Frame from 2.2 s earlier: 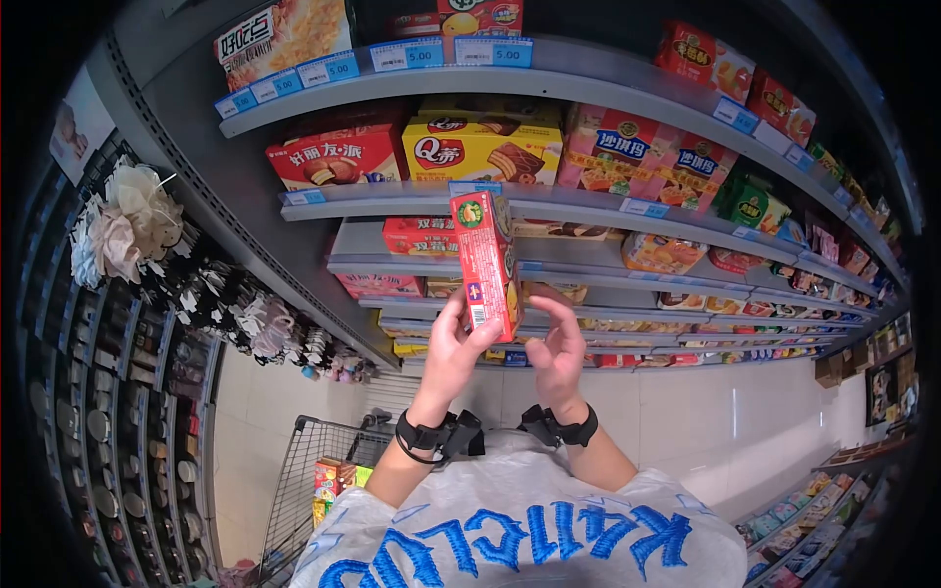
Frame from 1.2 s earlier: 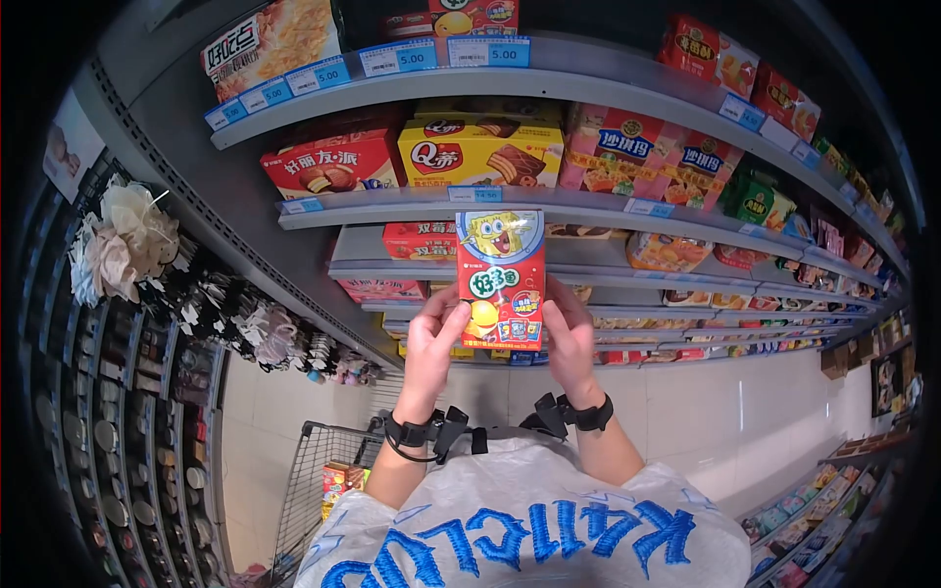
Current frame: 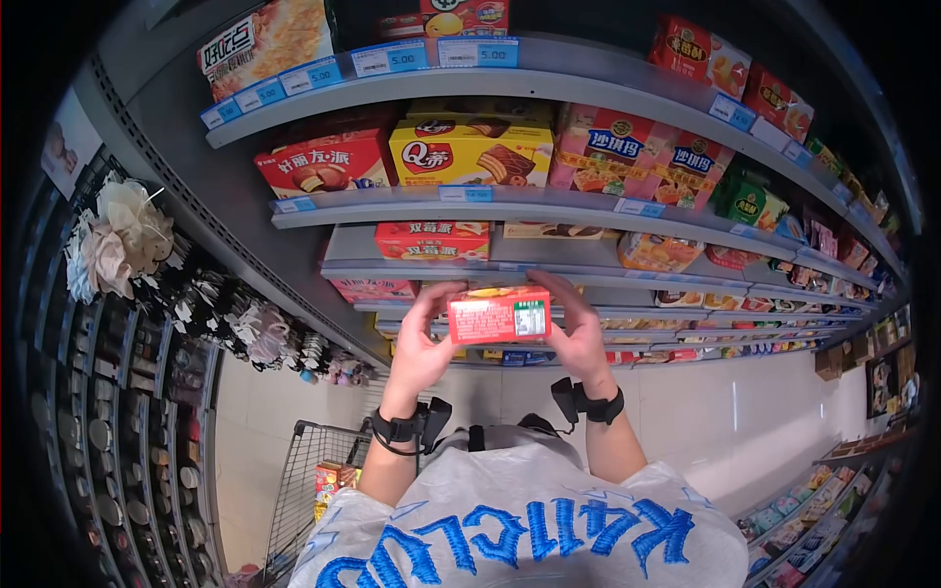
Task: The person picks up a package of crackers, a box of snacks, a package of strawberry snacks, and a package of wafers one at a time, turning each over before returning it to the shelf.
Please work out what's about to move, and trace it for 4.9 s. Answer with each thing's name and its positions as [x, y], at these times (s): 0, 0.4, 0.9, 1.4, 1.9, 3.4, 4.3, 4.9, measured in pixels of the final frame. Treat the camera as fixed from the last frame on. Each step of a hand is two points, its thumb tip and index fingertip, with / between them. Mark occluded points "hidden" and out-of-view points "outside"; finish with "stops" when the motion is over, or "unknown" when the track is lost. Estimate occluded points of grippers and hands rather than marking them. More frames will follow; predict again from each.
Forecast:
red SpongeBob cracker box: [500, 315] [515, 287] [492, 311] [455, 300] [465, 204] outside outside outside
left hand: [471, 328]/[459, 290] [479, 312]/[469, 273] [438, 290]/[463, 293] [409, 319]/[408, 280] [399, 254]/[402, 206] [518, 15]/outside [567, 37]/[552, 1] [572, 43]/outside
right hand: [538, 321]/[537, 278] [559, 321]/[554, 267] [525, 334]/[530, 296] [498, 335]/[496, 283] [493, 262]/[506, 179] [617, 11]/outside [588, 15]/[598, 4] [569, 11]/[579, 9]

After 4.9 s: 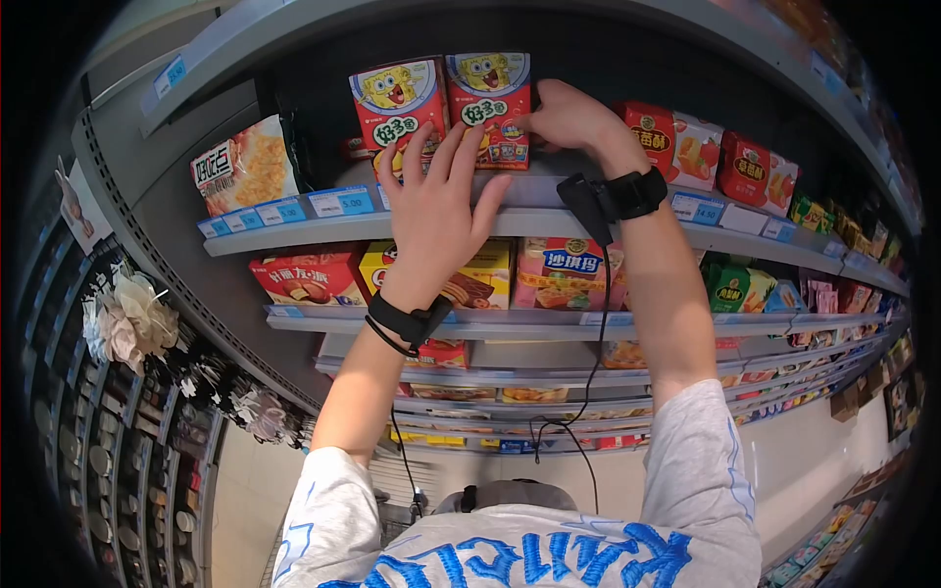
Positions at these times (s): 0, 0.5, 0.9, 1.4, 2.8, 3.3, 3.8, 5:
red SpongeBob cracker box: [490, 112] [485, 135] stops
red SpongeBob cracker box: hidden [317, 553] [317, 553] [317, 553] [317, 553] [305, 564] [328, 576] [540, 475]
left hand: [498, 179]/[479, 130] [417, 283]/[402, 255] [369, 478]/[358, 471] outside/[318, 586] [322, 564]/[320, 572] [309, 579]/[300, 581] outside/[308, 572] [529, 506]/[519, 479]
right hand: [513, 124]/[528, 117] [517, 212]/[509, 157] [384, 425]/[370, 409] [337, 572]/[332, 559] [325, 549]/[326, 545] [306, 549]/[309, 536] [342, 570]/[332, 543] [587, 491]/[588, 463]

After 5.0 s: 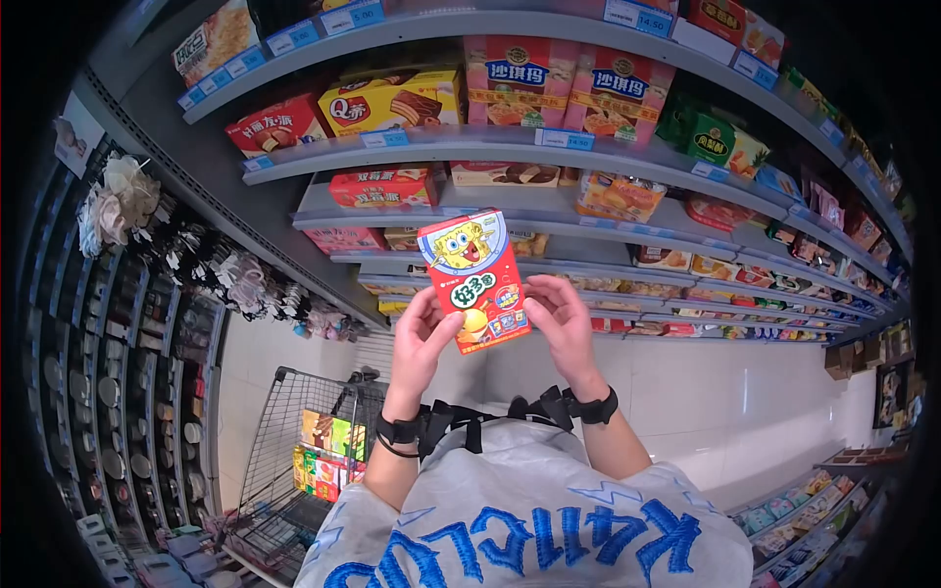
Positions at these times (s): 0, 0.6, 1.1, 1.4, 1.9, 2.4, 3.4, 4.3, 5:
red SpongeBob cracker box: [475, 281] [390, 273] [388, 248] [384, 259] [414, 257] [404, 252] [410, 246] [420, 256] [418, 260]
left hand: [458, 314]/[452, 286] [363, 299]/[372, 270] [367, 294]/[362, 250] [381, 297]/[374, 261] [414, 294]/[399, 261] [378, 269]/[382, 248] [391, 286]/[376, 236] [377, 282]/[381, 254] [386, 291]/[383, 251]
right hand: [528, 306]/[533, 277] [408, 311]/[415, 275] [391, 300]/[425, 258] [399, 327]/[422, 269] [423, 322]/[452, 251] [426, 302]/[452, 246] [432, 291]/[439, 269] [459, 287]/[467, 257] [454, 301]/[467, 257]

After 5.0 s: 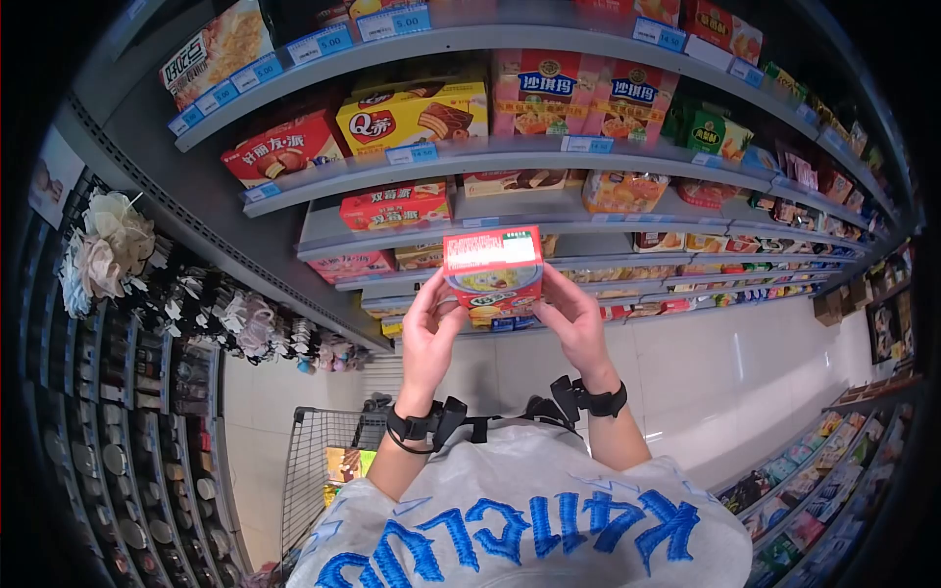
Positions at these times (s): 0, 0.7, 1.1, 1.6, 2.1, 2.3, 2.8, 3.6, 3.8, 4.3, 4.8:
red SpongeBob cracker box: [494, 272] [492, 278] [498, 293] [496, 300] [433, 287] [423, 287] [464, 108] outside outside outside outside
left hand: [464, 307]/[451, 267] [455, 310]/[431, 273] [455, 310]/[443, 274] [444, 308]/[458, 284] [402, 324]/[395, 289] [398, 328]/[393, 289] [383, 168]/[363, 110] [491, 22]/outside [486, 24]/outside [484, 15]/outside [498, 44]/outside
right hand: [535, 307]/[537, 263] [529, 314]/[536, 263] [537, 311]/[536, 270] [550, 279]/[524, 268] [474, 307]/[492, 268] [455, 313]/[465, 278] [488, 165]/[499, 107] outside outside outside outside

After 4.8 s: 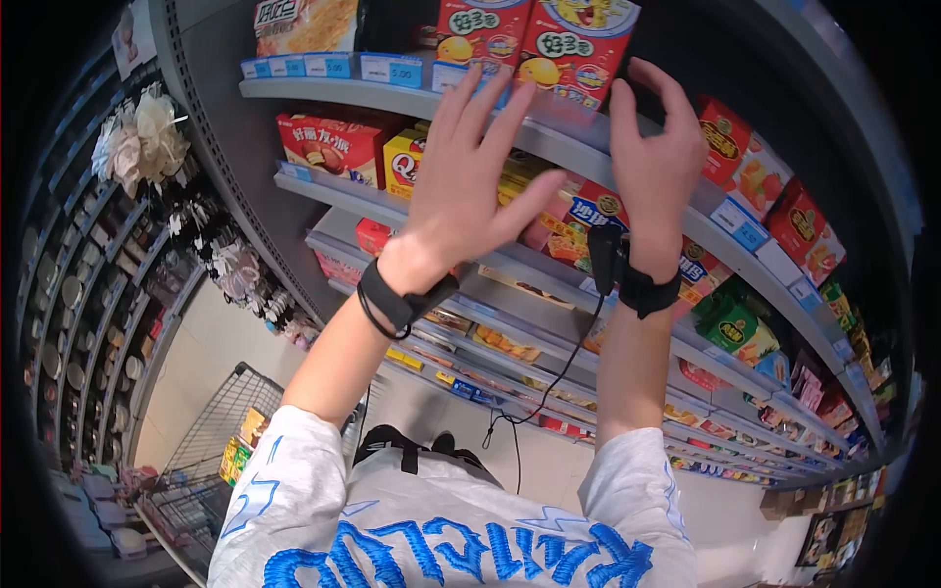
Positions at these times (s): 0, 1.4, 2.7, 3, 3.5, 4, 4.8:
red and white strawberry pastry pack: hidden [368, 523] [368, 523] [368, 523] [366, 523] [388, 517] [354, 502]
left hand: [551, 175]/[533, 92] [299, 512]/[276, 501] [395, 551]/[368, 544] [361, 547]/[354, 543] [320, 542]/[328, 544] [353, 528]/[362, 536] [306, 530]/[309, 527]
right hand: [621, 86]/[629, 69] [339, 513]/[339, 501] [441, 517]/[438, 508] [406, 527]/[406, 515] [347, 516]/[353, 513] [366, 513]/[371, 505] [333, 491]/[335, 493]

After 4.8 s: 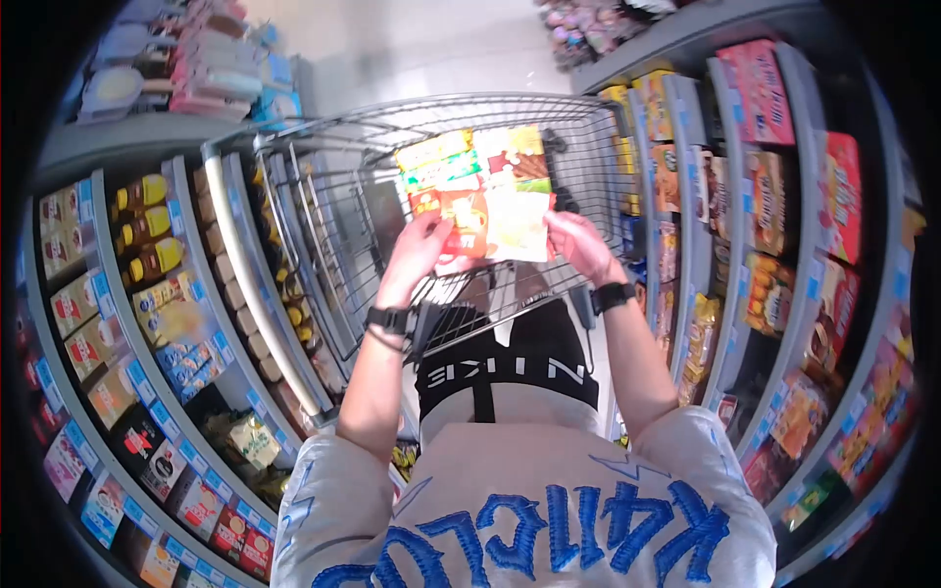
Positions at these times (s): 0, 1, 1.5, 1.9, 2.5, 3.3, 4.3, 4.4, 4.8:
red and white strawberry pastry pack: [494, 225] [704, 418] [723, 433] [752, 411] [770, 415] [773, 402] [767, 411] [770, 423] [761, 415]
left hand: [449, 222]/[446, 218] [736, 494]/[741, 476] [763, 500]/[765, 482] [802, 472]/[805, 452] [796, 492]/[840, 470] [778, 504]/[823, 470] [791, 496]/[840, 493] [784, 490]/[823, 499] [775, 490]/[812, 488]
right hand: [549, 218]/[538, 218] [730, 513]/[735, 490] [740, 521]/[749, 505] [770, 506]/[778, 488] [790, 499]/[794, 481] [782, 495]/[791, 469] [772, 510]/[784, 495] [775, 517]/[786, 500] [774, 518]/[784, 496]

